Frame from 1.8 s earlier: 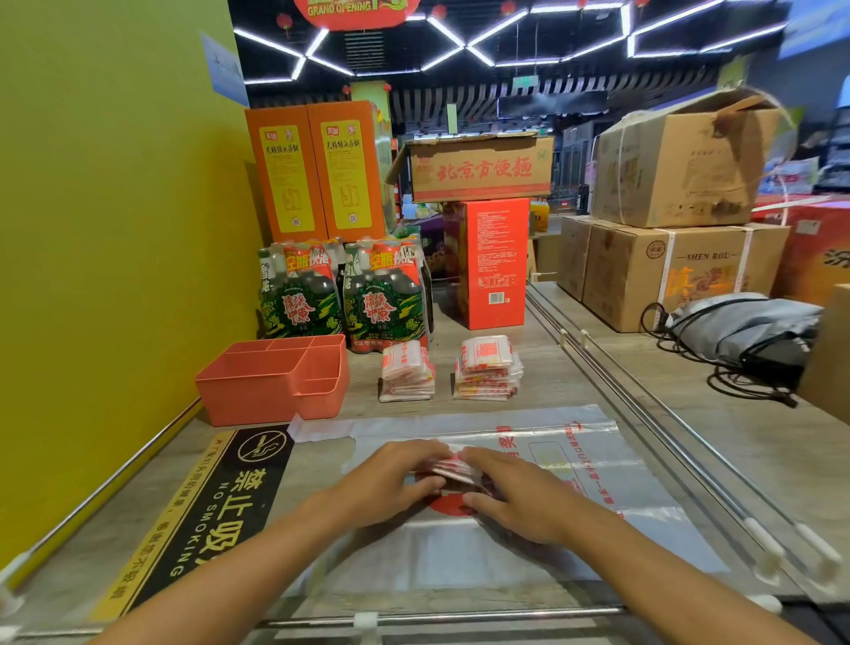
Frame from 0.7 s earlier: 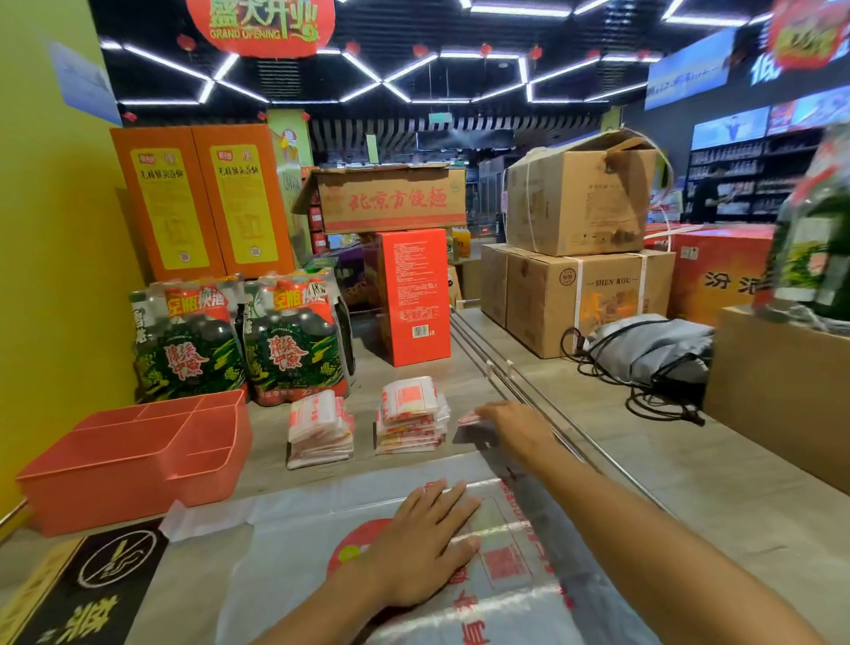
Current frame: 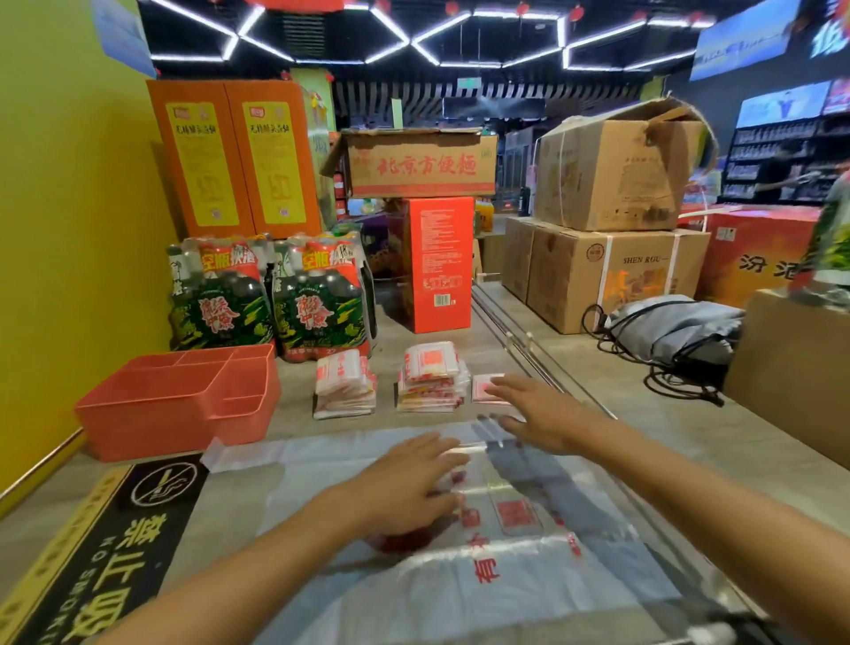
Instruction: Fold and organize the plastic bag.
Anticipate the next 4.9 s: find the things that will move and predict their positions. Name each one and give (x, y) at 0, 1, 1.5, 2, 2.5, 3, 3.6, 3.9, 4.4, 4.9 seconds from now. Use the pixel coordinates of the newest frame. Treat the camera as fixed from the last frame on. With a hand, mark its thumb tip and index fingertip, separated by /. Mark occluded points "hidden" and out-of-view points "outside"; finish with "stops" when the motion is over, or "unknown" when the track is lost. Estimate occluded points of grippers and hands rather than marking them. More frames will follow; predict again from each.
white plastic shopping bag with red logo: (452, 525) (419, 537) (417, 530) (415, 511) (417, 488) (413, 357) (411, 533) (405, 544) (438, 536) (411, 526)
left hand: (465, 493)/(474, 451) (406, 627)/(420, 587) (390, 632)/(408, 562) (340, 551)/(372, 518) (313, 460)/(356, 423) (173, 262)/(239, 191) (305, 509)/(340, 479) (378, 516)/(385, 467) (394, 533)/(397, 481) (382, 519)/(378, 473)
right hand: (495, 418)/(484, 383) (444, 610)/(426, 564) (440, 615)/(417, 565) (446, 611)/(426, 519) (505, 436)/(462, 409) (597, 262)/(549, 199) (495, 489)/(472, 459) (425, 511)/(417, 462) (506, 505)/(523, 457) (460, 505)/(466, 454)

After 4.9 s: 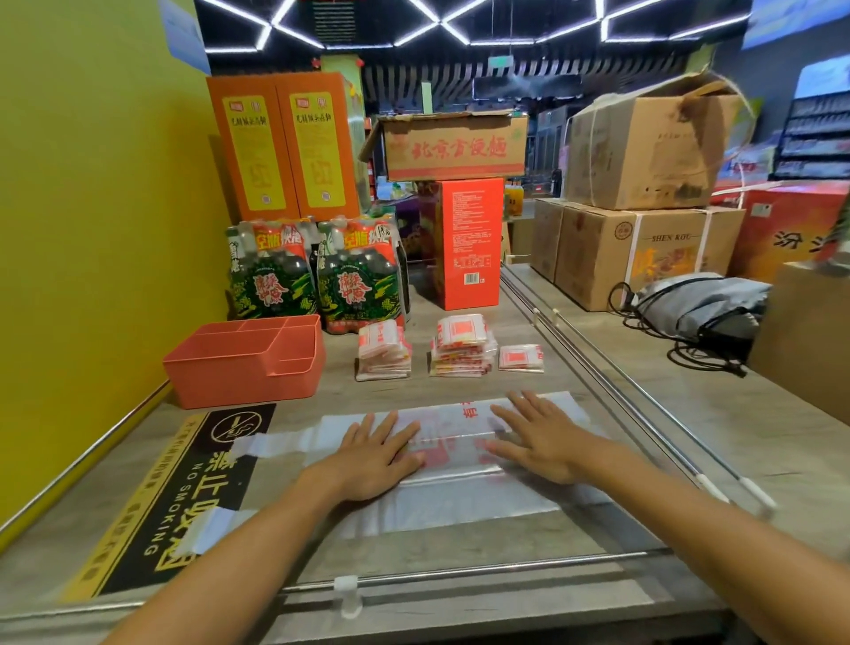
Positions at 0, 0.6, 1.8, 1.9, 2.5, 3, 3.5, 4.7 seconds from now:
white plastic shopping bag with red logo: (445, 463) (443, 459) (427, 442) (426, 441) (427, 448) (432, 444) (431, 454) (439, 459)
left hand: (420, 457)/(415, 422) (417, 512)/(433, 479) (405, 479)/(406, 429) (430, 511)/(422, 452) (402, 529)/(402, 472) (405, 494)/(418, 462) (385, 473)/(390, 467) (417, 500)/(412, 448)
right hand: (489, 444)/(494, 407) (469, 516)/(454, 464) (447, 461)/(432, 418) (423, 508)/(415, 449) (550, 506)/(548, 454) (490, 494)/(474, 462) (492, 461)/(476, 442) (394, 503)/(407, 452)

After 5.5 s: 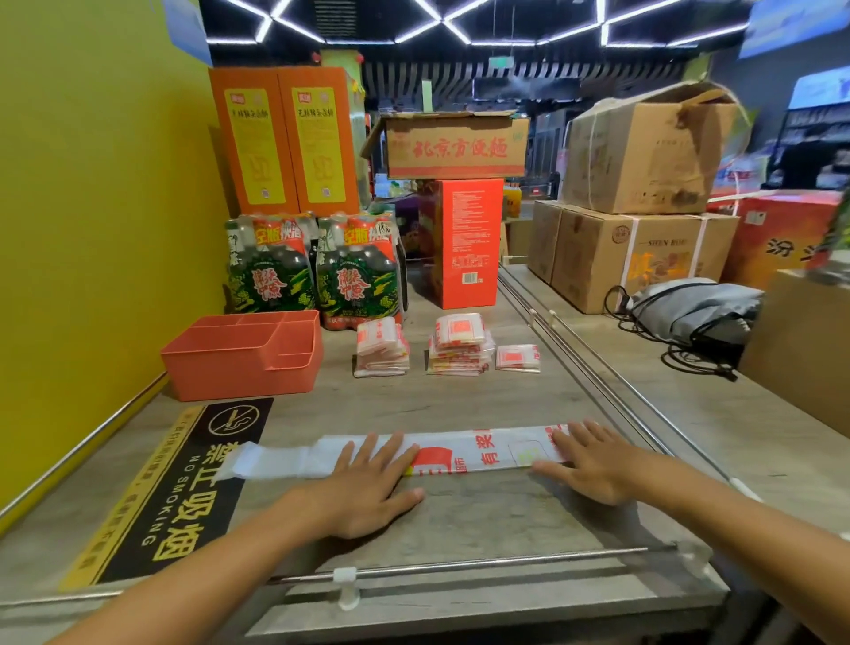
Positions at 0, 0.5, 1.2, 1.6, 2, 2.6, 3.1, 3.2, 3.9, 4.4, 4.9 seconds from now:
white plastic shopping bag with red logo: (432, 455) (426, 451) (448, 451) (464, 454) (474, 455) (495, 455) (489, 454) (488, 454) (487, 454) (501, 453) (512, 456)
left hand: (423, 493)/(417, 443) (405, 459)/(407, 449) (325, 462)/(372, 434) (269, 467)/(324, 436) (272, 435)/(308, 400) (368, 454)/(381, 412) (333, 463)/(338, 449) (331, 479)/(341, 449) (337, 487)/(329, 437) (346, 441)/(334, 436) (382, 452)/(377, 438)
right hand: (532, 462)/(547, 423) (428, 467)/(419, 449) (426, 464)/(404, 430) (405, 479)/(380, 449) (374, 498)/(360, 465) (382, 493)/(366, 468) (391, 487)/(375, 462) (393, 486)/(379, 461) (379, 498)/(372, 454) (382, 500)/(374, 449) (385, 497)/(381, 439)

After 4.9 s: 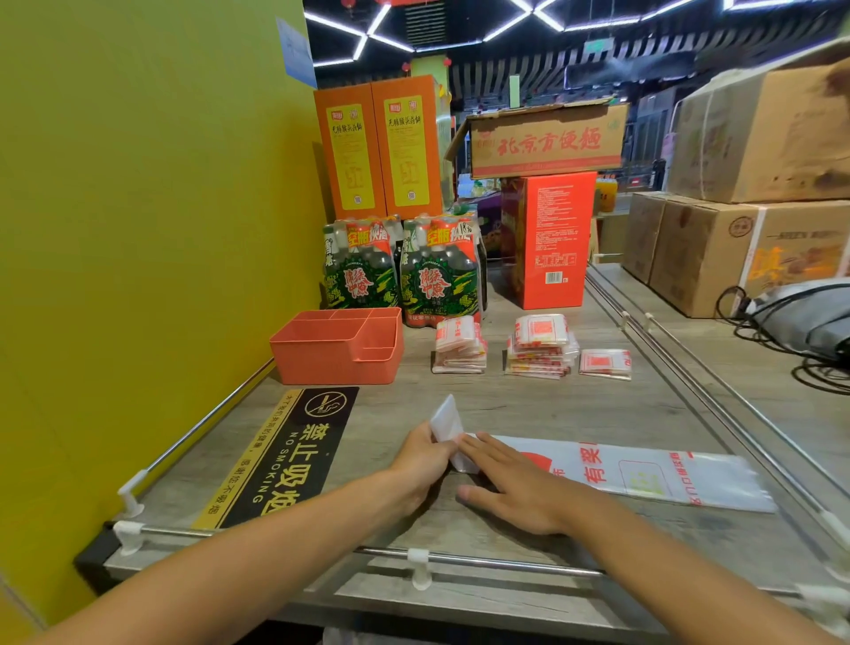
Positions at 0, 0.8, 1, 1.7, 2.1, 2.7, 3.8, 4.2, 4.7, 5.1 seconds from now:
white plastic shopping bag with red logo: (595, 467) (552, 467) (556, 467) (547, 466) (549, 467) (550, 467) (507, 438) (504, 438) (500, 442) (500, 444)
left hand: (458, 447)/(454, 434) (429, 440)/(446, 423) (448, 466)/(450, 426) (436, 457)/(416, 418) (436, 452)/(419, 419) (425, 423)/(424, 415) (435, 438)/(450, 407) (424, 444)/(444, 411) (446, 464)/(455, 421) (449, 472)/(447, 421)

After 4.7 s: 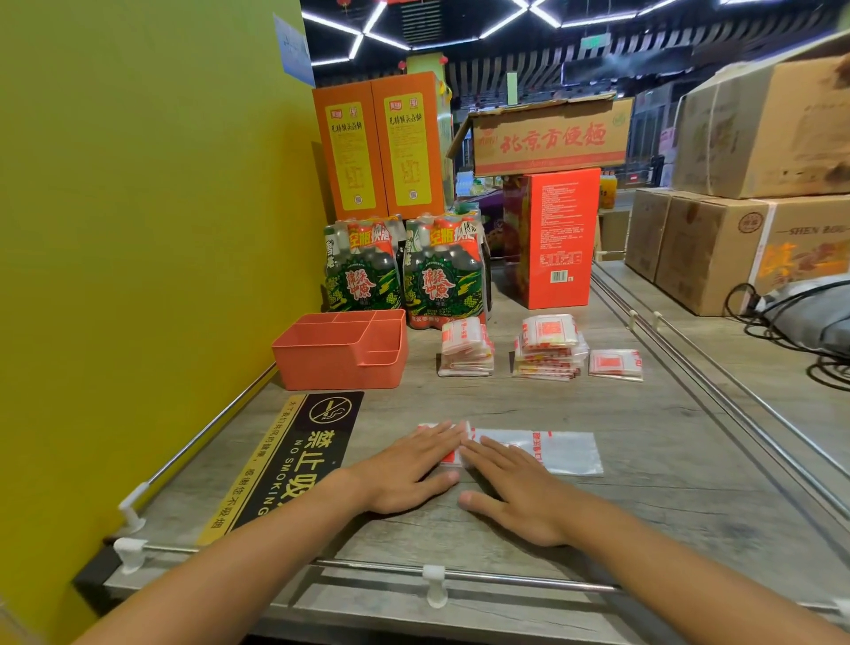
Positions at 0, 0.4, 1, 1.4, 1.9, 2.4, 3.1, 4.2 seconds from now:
white plastic shopping bag with red logo: (513, 448) (513, 450) (512, 447) (520, 447) (504, 443) (493, 441) stops
left hand: (458, 472)/(465, 427) (461, 479)/(457, 426) (443, 439)/(438, 429) (449, 439)/(469, 426) (469, 447)/(486, 420) (482, 465)/(475, 421) (467, 439)/(454, 416) (492, 461)/(490, 419)
right hand: (462, 497)/(460, 443) (460, 497)/(463, 444) (461, 499)/(465, 444) (466, 498)/(469, 442) (471, 499)/(468, 446) (472, 494)/(475, 438) (474, 498)/(477, 439) (503, 452)/(498, 407)

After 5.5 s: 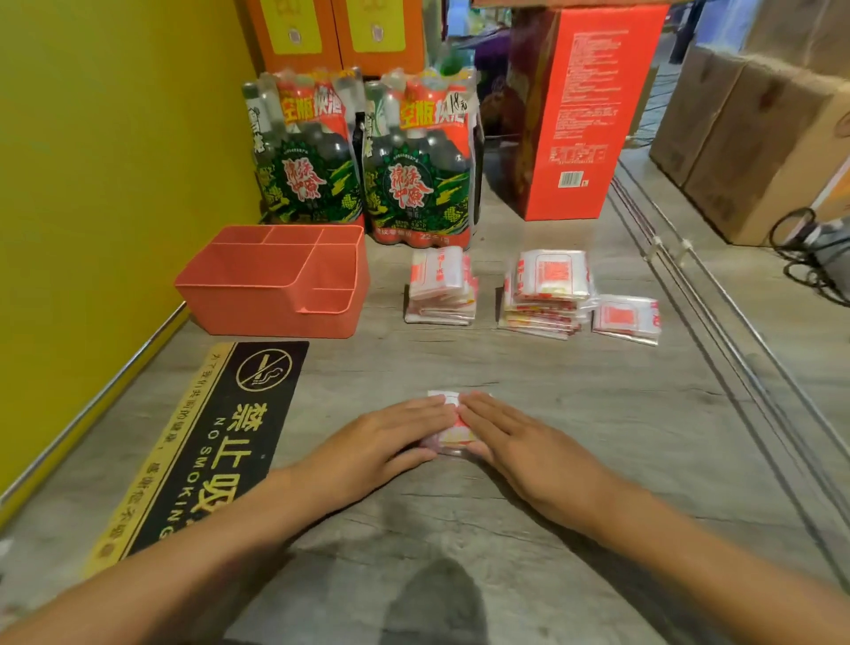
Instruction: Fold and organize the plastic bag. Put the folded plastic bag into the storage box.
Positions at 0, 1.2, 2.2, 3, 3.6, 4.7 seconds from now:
small folded white-and-red plastic bag: (626, 318) (626, 318) (620, 313) (604, 274) (373, 238) (302, 198)
white plastic shopping bag with red logo: (456, 420) (448, 380) (573, 344) (425, 318) (262, 270) (188, 211)
left hand: (436, 450)/(457, 408) (422, 390)/(415, 363) (554, 351)/(547, 334) (410, 332)/(405, 313) (249, 285)/(246, 261) (180, 211)/(173, 201)
right hand: (469, 444)/(458, 400) (460, 390)/(472, 360) (625, 327)/(635, 293) (586, 275)/(594, 286) (374, 237)/(373, 238) (302, 199)/(309, 191)

